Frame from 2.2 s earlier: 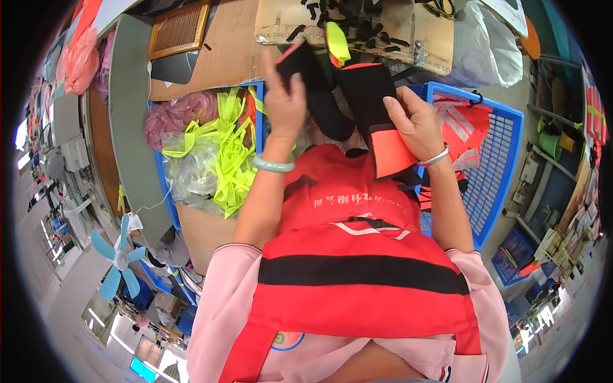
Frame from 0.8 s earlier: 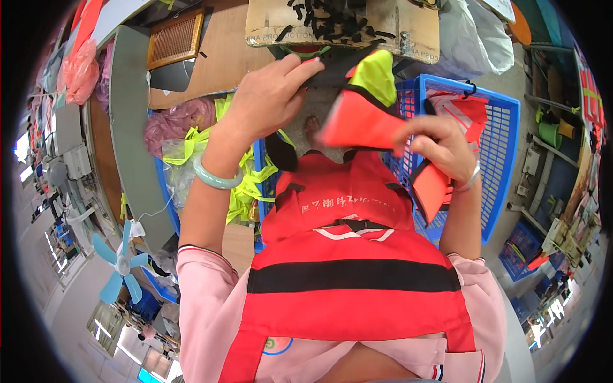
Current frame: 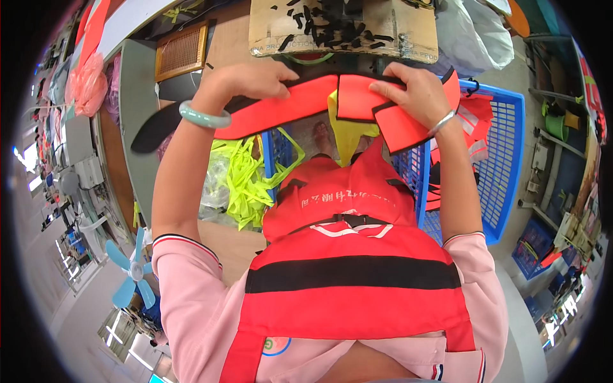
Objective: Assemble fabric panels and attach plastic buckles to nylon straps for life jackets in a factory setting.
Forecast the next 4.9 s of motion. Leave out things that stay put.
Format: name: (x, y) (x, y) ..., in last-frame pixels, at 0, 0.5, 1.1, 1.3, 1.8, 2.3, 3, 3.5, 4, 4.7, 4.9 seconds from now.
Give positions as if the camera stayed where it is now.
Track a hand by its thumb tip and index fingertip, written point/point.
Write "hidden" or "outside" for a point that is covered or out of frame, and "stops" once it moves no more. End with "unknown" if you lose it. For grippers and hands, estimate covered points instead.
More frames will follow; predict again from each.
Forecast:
stack of orange and black fabric panels: (397, 115) (404, 62) (406, 44) (407, 40) (418, 38) (396, 123) (324, 187) (353, 198) (420, 190) (440, 240) (452, 251)
orange and black fabric panel: (263, 110) (280, 48) (281, 36) (283, 34) (271, 37) (256, 88) (241, 77) (300, 113) (369, 158) (428, 168) (433, 122)
neon yellow fabric strip: (347, 129) (351, 82) (354, 55) (351, 54) (345, 52) (309, 56) (266, 95) (259, 127) (361, 139) (411, 157) (435, 165)
left hand: (287, 92)/(292, 80) (292, 37)/(303, 21) (295, 25)/(297, 11) (295, 24)/(296, 10) (281, 24)/(284, 15) (250, 79)/(257, 72) (245, 98)/(244, 85) (263, 139)/(262, 120) (348, 162)/(346, 148) (403, 162)/(402, 144) (420, 165)/(423, 149)
right hand: (377, 86)/(390, 82) (384, 35)/(396, 37) (380, 19)/(390, 25) (382, 14)/(396, 23) (397, 13)/(410, 21) (389, 90)/(384, 80) (300, 154)/(300, 148) (350, 160)/(349, 146) (440, 161)/(443, 155) (452, 211)/(452, 208) (448, 228)/(445, 230)

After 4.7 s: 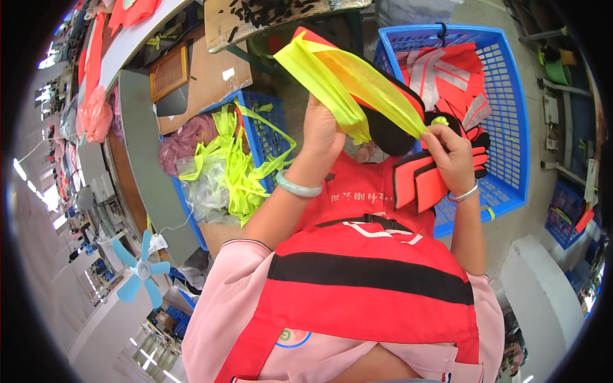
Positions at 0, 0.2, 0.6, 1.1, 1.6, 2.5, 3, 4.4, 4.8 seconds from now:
stack of orange and black fabric panels: (423, 178) (441, 191) (455, 185) (454, 154) (465, 180) (388, 200) (407, 216) (426, 210) (463, 183)
orange and black fabric panel: (374, 91) (346, 39) (355, 81) (341, 136) (319, 135) (393, 131) (388, 144) (428, 219) (460, 196)
neon yellow fabric strip: (345, 81) (376, 83) (451, 122) (438, 127) (382, 123) (451, 160) (472, 197) (467, 269) (466, 241)
left hand: (337, 89)/(333, 74) (360, 89)/(358, 72) (385, 83)/(392, 74) (366, 139)/(370, 131) (335, 130)/(341, 128) (420, 171)/(450, 170) (454, 216)/(477, 227) (465, 267)/(477, 277) (457, 225)/(472, 237)
right hand: (426, 137)/(426, 134) (430, 161)/(430, 168) (494, 183)/(483, 184) (491, 129)/(481, 119) (520, 163)/(507, 149) (472, 170)/(456, 156) (482, 200)/(484, 184) (465, 267)/(470, 255) (470, 235)/(469, 225)

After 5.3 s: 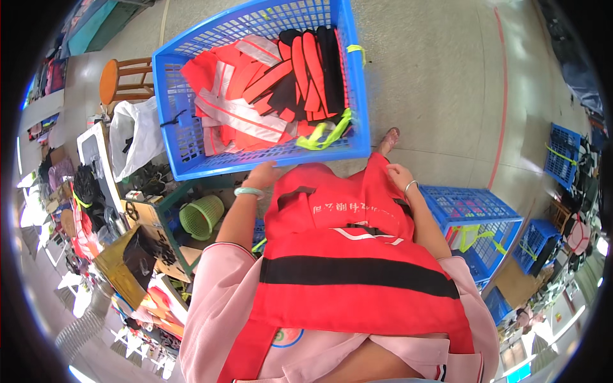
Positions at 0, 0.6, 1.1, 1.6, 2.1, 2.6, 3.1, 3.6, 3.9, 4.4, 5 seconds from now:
left hand: (279, 170)/(275, 165) (437, 129)/(434, 122) (357, 54)/(351, 59) outside outside outside/(290, 6) outside (187, 26)/(194, 26) (141, 91)/(146, 89) (125, 101)/(129, 99) (108, 138)/(110, 150)
right hand: (389, 170)/(386, 167) (459, 160)/(455, 161) (459, 47)/(455, 51) outside outside outside outside (120, 47)/(123, 46) (126, 58)/(130, 55) (112, 89)/(117, 87) (89, 154)/(92, 156)

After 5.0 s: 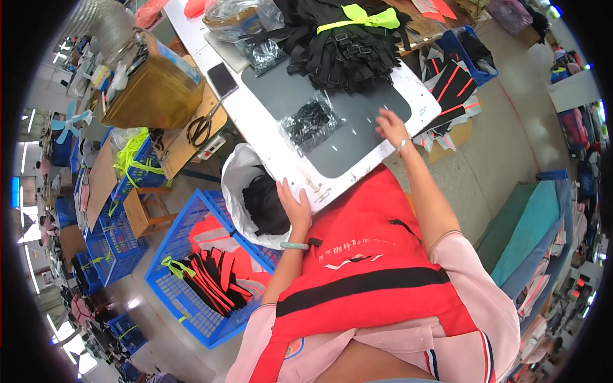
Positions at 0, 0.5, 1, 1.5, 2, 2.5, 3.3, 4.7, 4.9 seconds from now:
black nylon strap with slider: hidden (358, 84) (362, 120) (356, 129) (368, 158) (366, 176) (346, 174) (380, 190) (378, 189)
small black plastic buckle ring: hidden hidden hidden hidden hidden hidden (295, 131) (361, 165) (366, 167)
left hand: (303, 192)/(286, 180) (302, 196)/(285, 189) (320, 180)/(315, 174) (368, 177)/(370, 171) (343, 216)/(344, 214) (289, 172)/(289, 174) (296, 129)/(293, 131) (359, 168)/(354, 159) (363, 170)/(360, 161)
right hand: (377, 119)/(377, 114) (363, 86)/(364, 88) (374, 147)/(375, 141) (374, 155)/(365, 158) (385, 124)/(381, 135) (413, 109)/(400, 119) (365, 140)/(366, 143) (369, 163)/(372, 162) (373, 165)/(375, 163)

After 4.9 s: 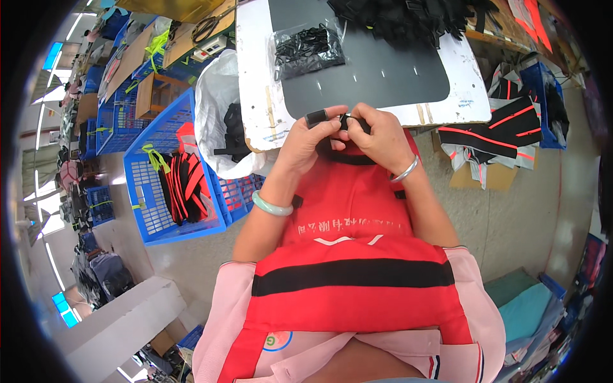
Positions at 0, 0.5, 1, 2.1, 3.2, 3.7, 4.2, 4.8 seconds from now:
black nylon strap with slider: (347, 158) (355, 155) (343, 133) (346, 142) (346, 146) (345, 146) (208, 146) (229, 146)
left hand: (336, 121)/(343, 111) (345, 128)/(350, 117) (356, 135)/(358, 136) (351, 146)/(342, 114) (339, 138)/(334, 114) (338, 140)/(333, 142) (111, 152)/(117, 143) (270, 99)/(271, 98)
right hand: (354, 122)/(361, 123) (358, 127)/(363, 131) (359, 121)/(358, 120) (361, 115)/(349, 116) (345, 118)/(352, 130) (329, 137)/(336, 127) (368, 69)/(372, 55) (394, 13)/(389, 7)

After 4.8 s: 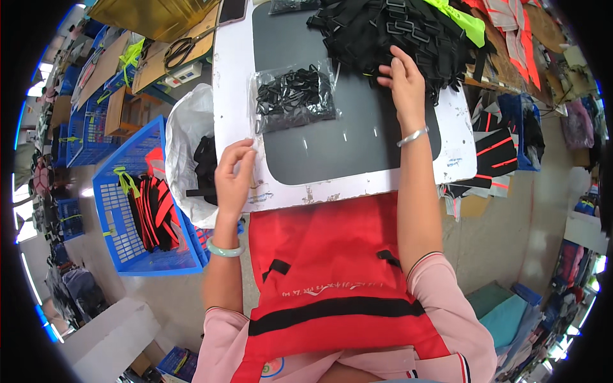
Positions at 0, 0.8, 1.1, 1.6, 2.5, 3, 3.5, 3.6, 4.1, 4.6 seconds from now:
black nylon strap with slider: (395, 53) (362, 140) (350, 176) (339, 206) (328, 233) (330, 234) (334, 229) (332, 236) (335, 225) (336, 204)
small black plastic buckle ring: hidden hidden hidden (273, 108) (313, 169) (323, 184) (325, 190) (327, 197) (335, 191) (335, 193)
left hand: (249, 155)/(250, 151) (334, 221)/(346, 219) (249, 206)/(250, 202) (274, 112)/(267, 109) (306, 169)/(310, 168) (316, 184)/(319, 181) (318, 188)/(323, 184) (320, 193)/(327, 191) (328, 192)/(328, 190) (327, 191)/(327, 190)
right hand: (395, 61)/(389, 51) (351, 199)/(338, 198) (493, 137)/(487, 139) (414, 158)/(389, 160) (337, 185)/(332, 180) (337, 194)/(334, 191) (337, 197)/(337, 197) (341, 200)/(339, 203) (343, 192)/(342, 190) (342, 197)/(345, 192)

